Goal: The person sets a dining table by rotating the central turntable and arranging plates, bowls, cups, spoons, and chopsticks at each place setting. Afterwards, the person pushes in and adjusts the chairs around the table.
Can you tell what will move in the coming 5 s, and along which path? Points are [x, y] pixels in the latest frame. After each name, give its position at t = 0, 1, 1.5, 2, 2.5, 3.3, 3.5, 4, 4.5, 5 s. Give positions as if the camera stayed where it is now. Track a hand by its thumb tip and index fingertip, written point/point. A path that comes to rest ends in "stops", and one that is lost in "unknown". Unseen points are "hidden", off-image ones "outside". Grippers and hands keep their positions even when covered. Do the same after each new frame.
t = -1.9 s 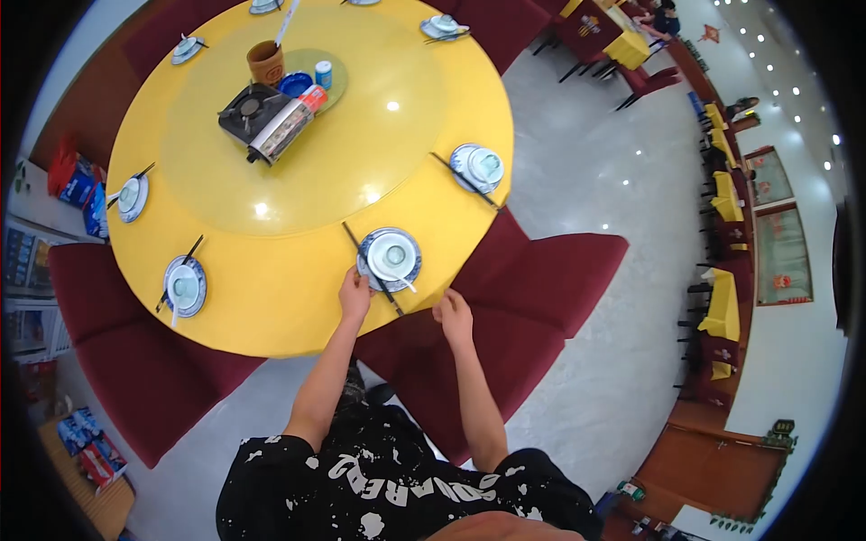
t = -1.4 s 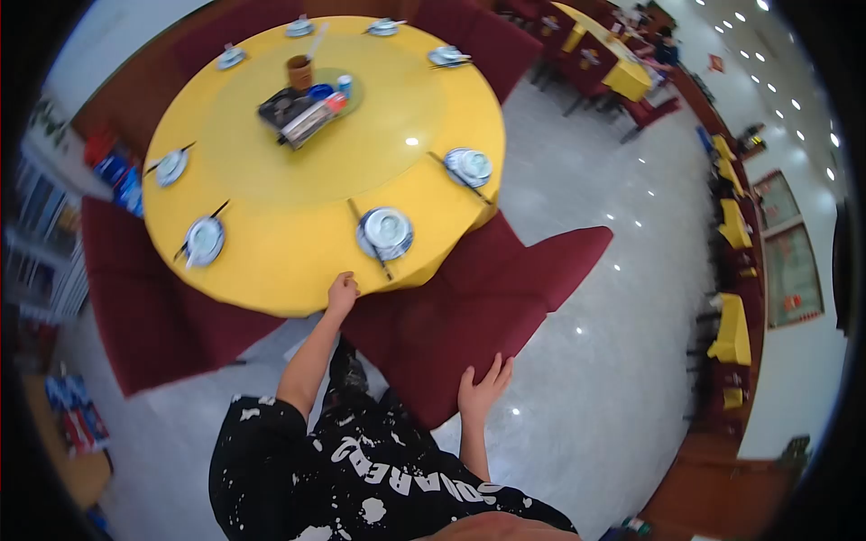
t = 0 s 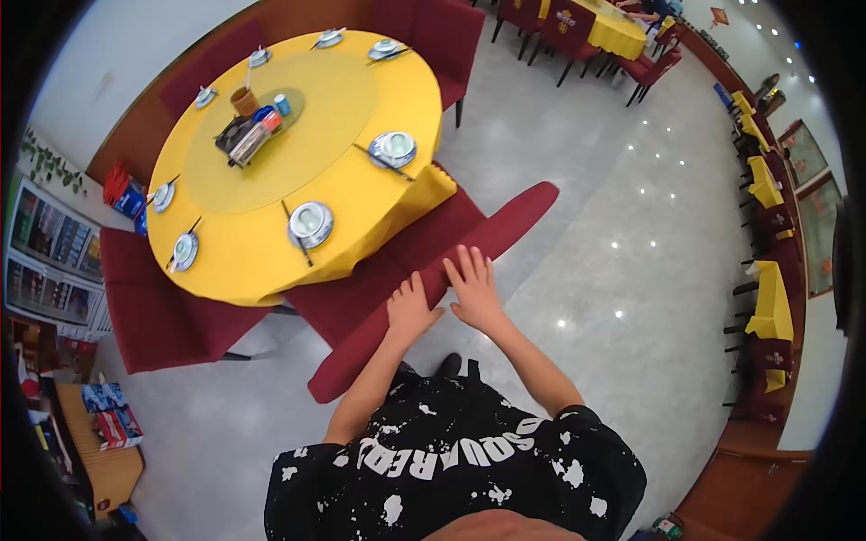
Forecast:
burgundy dining chair: [363, 338] [365, 333] [373, 340] [388, 319] stops
burgundy dining chair: [449, 51] [449, 51] [449, 51] [449, 51] [449, 51] [449, 51] [449, 51] [449, 51] [442, 41] [438, 32]
left hand: [441, 307]/[416, 276] [439, 295]/[429, 284] [468, 296]/[445, 273] [484, 263]/[464, 245] [550, 193]/[535, 193] [545, 96]/[537, 99] [551, 45]/[548, 46] [484, 3]/[467, 0] outside outside
right hand: [457, 296]/[452, 267] [459, 276]/[451, 268] [466, 279]/[453, 264] [565, 347]/[568, 339] [599, 271]/[599, 275] [599, 162]/[599, 165] [583, 136]/[584, 138] [508, 39]/[507, 41] outside outside

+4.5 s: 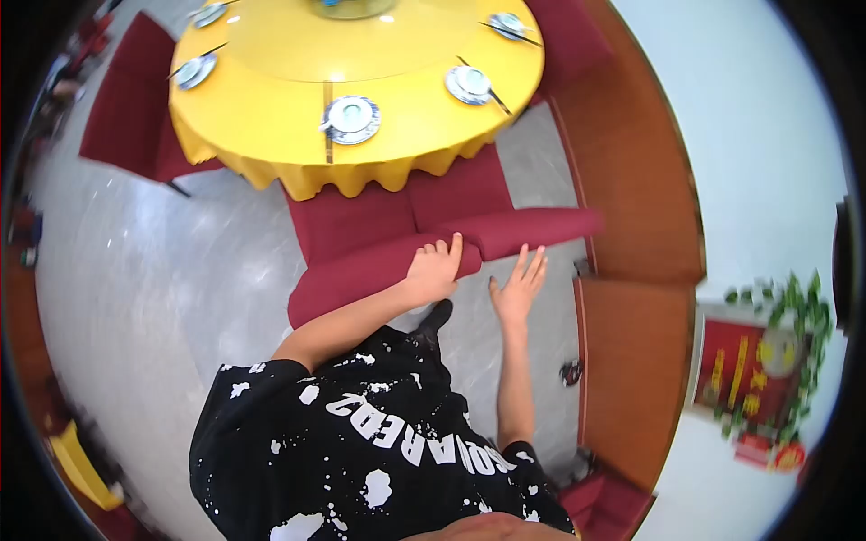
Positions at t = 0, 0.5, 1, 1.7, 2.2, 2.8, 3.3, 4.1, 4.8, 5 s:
burgundy dining chair: [372, 264] [368, 252] [368, 251] [368, 259] [368, 256] [370, 263] [375, 265] [394, 245] stops
burgundy dining chair: [501, 216] [517, 218] [522, 223] [513, 225] [511, 223] [509, 225] [507, 222] stops
left hand: [449, 282]/[452, 235] [497, 267]/[489, 246] [501, 280]/[494, 256] [493, 284]/[489, 256] [482, 271]/[489, 236] [482, 277]/[492, 244] [501, 278]/[499, 245] [575, 237]/[564, 231] [599, 204]/[593, 204] [567, 130]/[557, 132]
right hand: [491, 282]/[520, 253] [513, 259]/[519, 239] [520, 273]/[521, 252] [516, 276]/[514, 246] [517, 275]/[516, 244] [519, 274]/[517, 245] [519, 273]/[517, 241] [637, 251]/[634, 247] [631, 199]/[628, 201] [629, 173]/[626, 176]

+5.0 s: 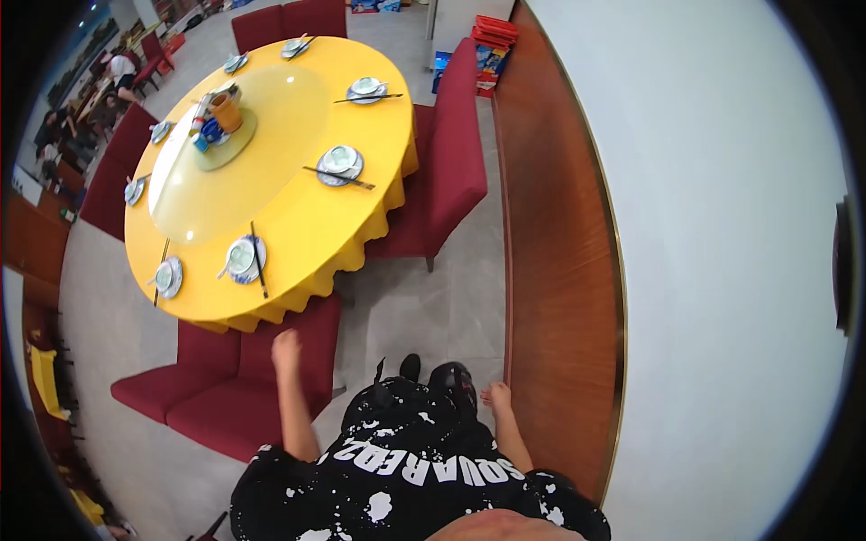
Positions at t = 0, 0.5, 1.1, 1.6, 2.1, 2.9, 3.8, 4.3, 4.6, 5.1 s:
burgundy dining chair: [444, 196] [444, 196] [446, 164] [446, 179] [464, 188] [471, 192] [472, 188] stops
burgundy dining chair: [453, 95] [453, 95] [453, 95] [452, 88] [470, 94] [481, 86] [482, 79] [484, 63] [483, 60] [476, 67]
left hand: [294, 335]/[291, 332] [496, 166]/[465, 144] [485, 140]/[453, 128] [479, 112]/[456, 104] [503, 124]/[481, 113] [511, 117]/[490, 109] [514, 108]/[493, 99] [514, 94]/[490, 96] [508, 80]/[487, 87] [505, 82]/[488, 87]
right hand: [489, 383]/[488, 383] [544, 286]/[541, 291] [485, 92]/[471, 71] [471, 81]/[457, 81] [492, 89]/[481, 89] [505, 93]/[489, 93] [512, 99]/[493, 96] [496, 81]/[480, 84] [481, 52]/[472, 54] [486, 50]/[482, 50]

